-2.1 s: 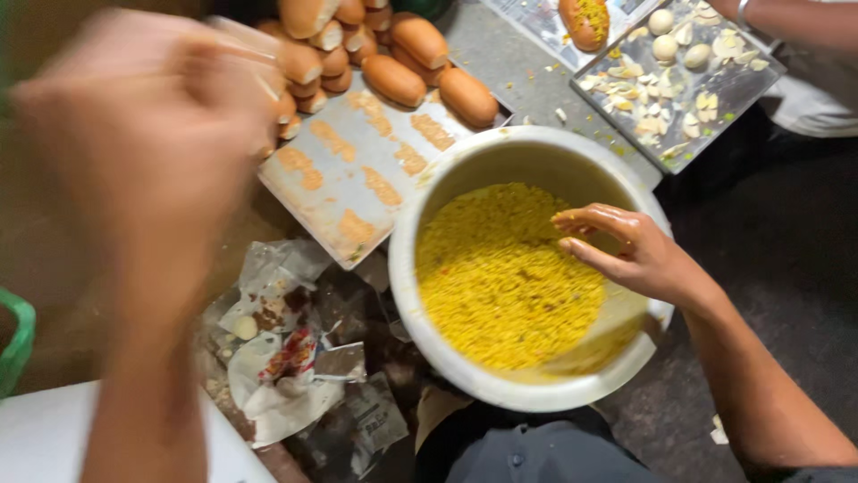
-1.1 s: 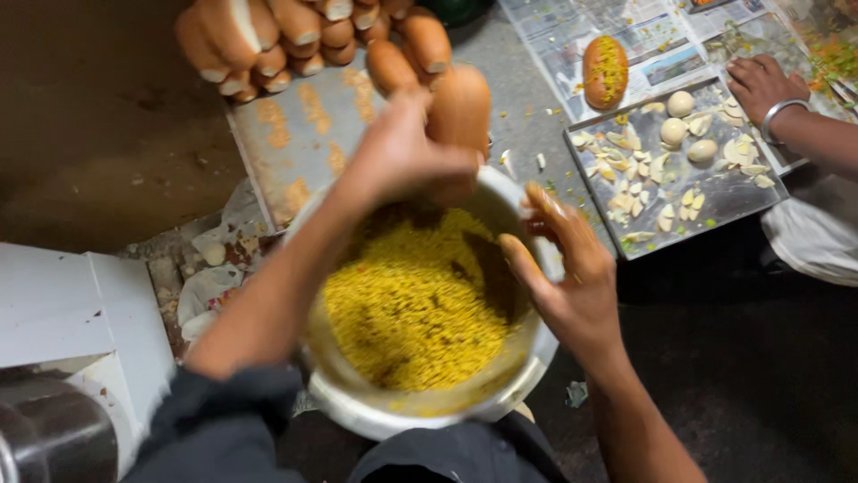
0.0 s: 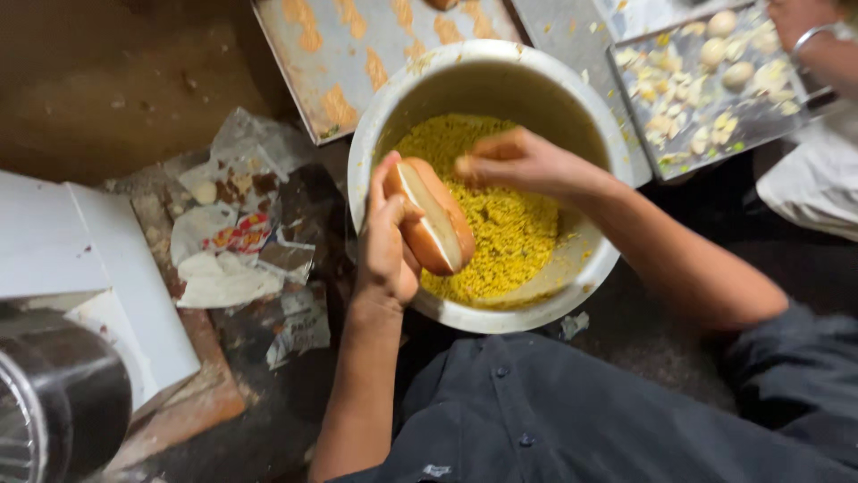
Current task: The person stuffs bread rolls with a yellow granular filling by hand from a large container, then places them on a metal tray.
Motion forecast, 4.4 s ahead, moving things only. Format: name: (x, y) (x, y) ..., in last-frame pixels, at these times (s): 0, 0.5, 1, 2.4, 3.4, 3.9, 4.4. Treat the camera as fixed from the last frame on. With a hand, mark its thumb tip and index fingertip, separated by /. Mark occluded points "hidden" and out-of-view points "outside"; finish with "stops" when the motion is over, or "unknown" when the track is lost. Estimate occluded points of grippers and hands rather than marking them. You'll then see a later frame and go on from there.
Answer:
oblong bread roll: (430, 216) (401, 198) (436, 198) (453, 203) (445, 204) (418, 194) (461, 209)
left hand: (409, 206)/(397, 154) (391, 209)/(355, 126) (440, 193)/(410, 135) (444, 198)/(433, 145) (400, 166)/(419, 150) (357, 161)/(385, 140) (411, 169)/(437, 146)
right hand: (468, 177)/(467, 182) (514, 242)/(515, 238) (484, 287)/(487, 292) (471, 239)/(452, 184) (504, 200)/(496, 182) (512, 300)/(486, 302) (500, 172)/(470, 148)

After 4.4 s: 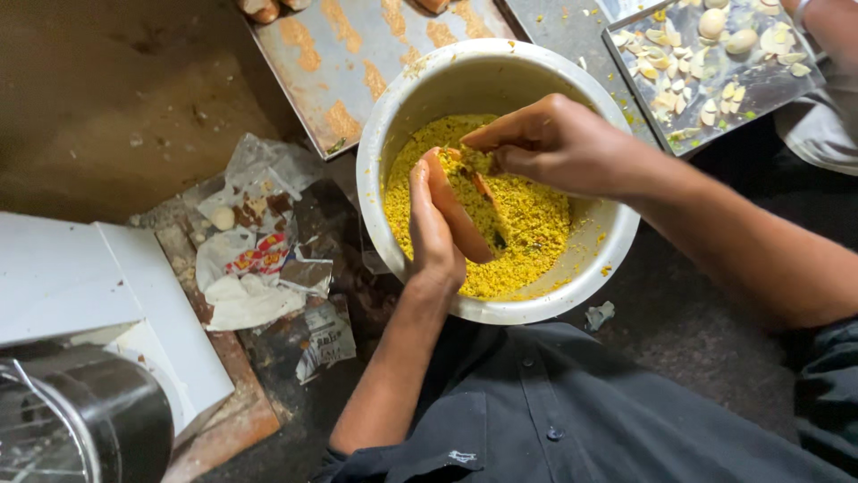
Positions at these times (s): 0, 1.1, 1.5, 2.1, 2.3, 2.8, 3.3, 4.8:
oblong bread roll: (464, 204) (463, 95) outside outside stops
oblong bread roll: hidden outside outside outside outside (496, 94) (420, 187) (442, 181)
left hand: (413, 168)/(437, 144) (408, 112)/(420, 91) (418, 88)/(401, 77) outside outside (517, 138)/(471, 73) (423, 225)/(382, 150) (460, 202)/(401, 151)
right hand: (497, 163)/(467, 143) (480, 144)/(459, 38) outside (652, 12)/outside (663, 8)/outside (516, 91)/(509, 15) (436, 147)/(407, 128) (475, 155)/(445, 141)

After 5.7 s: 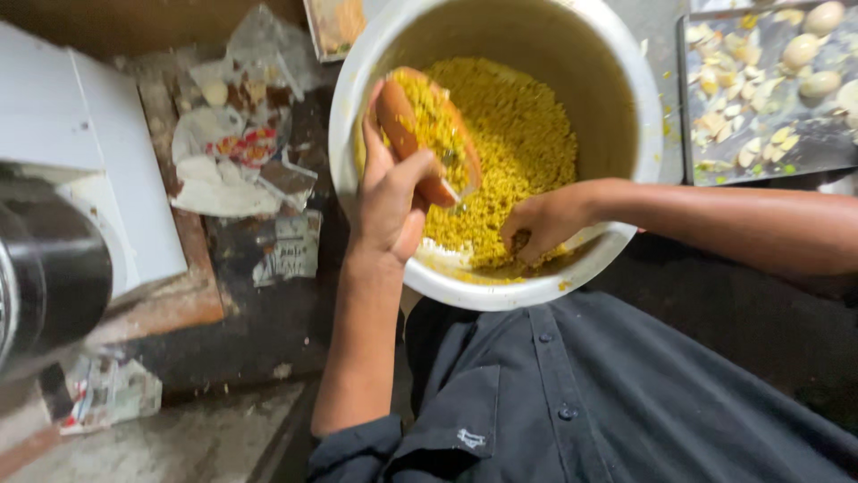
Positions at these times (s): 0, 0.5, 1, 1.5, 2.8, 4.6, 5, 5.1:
oblong bread roll: (428, 137) (453, 130) (479, 132) (467, 133) (481, 125) outside stops
left hand: (431, 160)/(387, 82) (457, 144)/(428, 71) (478, 142)/(451, 62) (430, 112)/(442, 69) (438, 88)/(452, 55) outside outside outside
right hand: (529, 261)/(522, 250) (516, 133)/(495, 106) (506, 95)/(488, 63) (521, 128)/(514, 77) (509, 88)/outside outside outside outside

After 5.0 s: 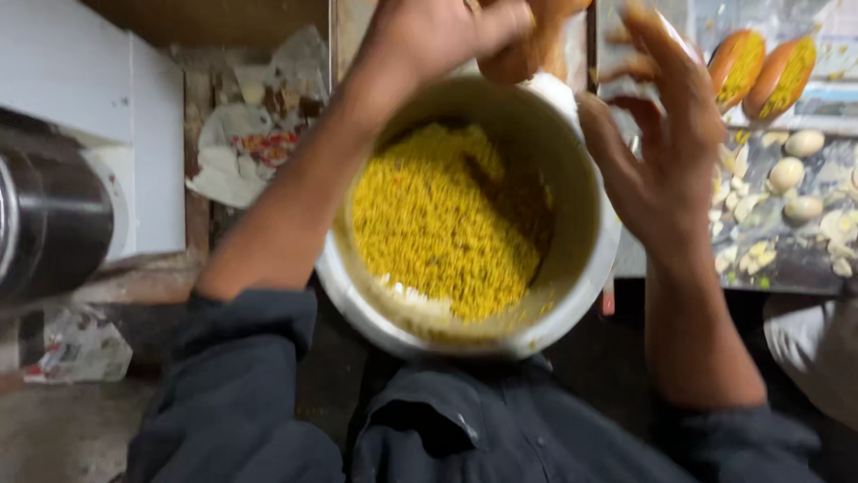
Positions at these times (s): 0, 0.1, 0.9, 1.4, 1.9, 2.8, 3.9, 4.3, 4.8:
oblong bread roll: (530, 34) (500, 106) (311, 225) (345, 195) (407, 205) (427, 214) (413, 221) (398, 225) (421, 220)
left hand: (507, 60)/(484, 16) (468, 114)/(457, 56) (305, 223)/(301, 173) (346, 209)/(327, 149) (395, 203)/(397, 158) (407, 205)/(408, 153) (367, 201)/(399, 170) (360, 206)/(386, 169) (383, 200)/(414, 174)
right hand: (578, 121)/(630, 47) (501, 142)/(548, 54) (381, 241)/(374, 230) (454, 333)/(449, 317) (463, 186)/(440, 171) (442, 268)/(438, 247) (484, 137)/(482, 129) (451, 233)/(456, 180) (533, 178)/(509, 140)

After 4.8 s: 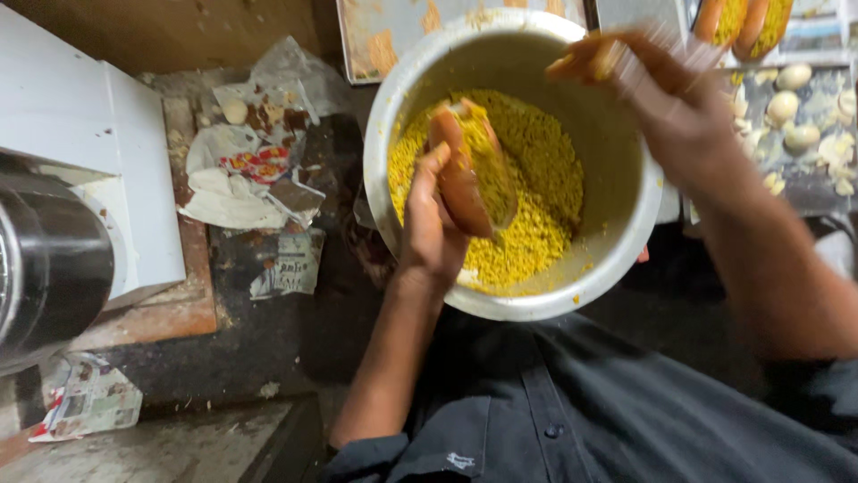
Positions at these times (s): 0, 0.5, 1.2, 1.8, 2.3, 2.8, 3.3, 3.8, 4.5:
oblong bread roll: (472, 168) (464, 141) (467, 155) (475, 132) (493, 103) (469, 99) (448, 107) (474, 117) (482, 127)
left hand: (437, 151)/(457, 127) (442, 138)/(409, 112) (430, 144)/(449, 116) (439, 117)/(469, 95) (447, 97)/(478, 82) (427, 90)/(458, 77) (420, 96)/(446, 79) (443, 98)/(474, 87) (441, 100)/(467, 83)
right hand: (598, 84)/(563, 61) (536, 232)/(553, 228) (540, 112)/(512, 106) (523, 167)/(495, 150) (543, 146)/(540, 125) (522, 214)/(532, 210) (509, 213)/(493, 200) (521, 147)/(514, 127) (481, 223)/(488, 144)

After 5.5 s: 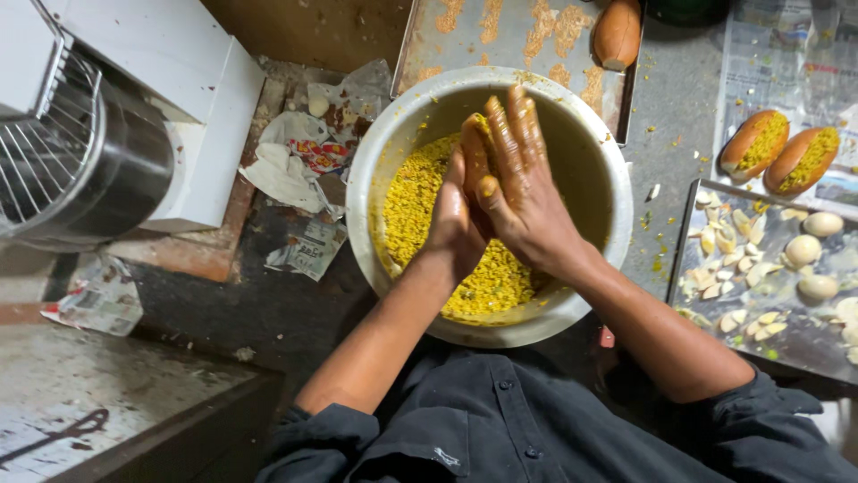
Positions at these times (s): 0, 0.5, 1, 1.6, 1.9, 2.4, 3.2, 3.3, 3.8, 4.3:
oblong bread roll: (480, 161) (503, 160) (752, 85) (857, 157) outside stops
oblong bread roll: (617, 34) (617, 34) (617, 34) (617, 34) (617, 34) (617, 34) (617, 34) (617, 34) (611, 27) (643, 36)
large aluminium pot of yellow filling: (488, 207) (488, 207) (488, 207) (488, 207) (488, 207) (492, 196) (523, 215) (525, 218) (547, 217) (560, 168)
left hand: (453, 151)/(482, 129) (472, 159)/(504, 148) (515, 125)/(508, 105) (529, 84)/(509, 69) (493, 85)/(475, 68) (435, 138)/(421, 121) (431, 170)/(413, 154) (429, 176)/(413, 161) (434, 185)/(409, 156) (468, 105)/(450, 76)
right hand: (479, 181)/(495, 110) (485, 206)/(518, 108) (722, 115)/(783, 64) (844, 146)/outside (835, 144)/(838, 144) (793, 134)/(783, 139) outside outside (596, 42)/outside (646, 15)/outside

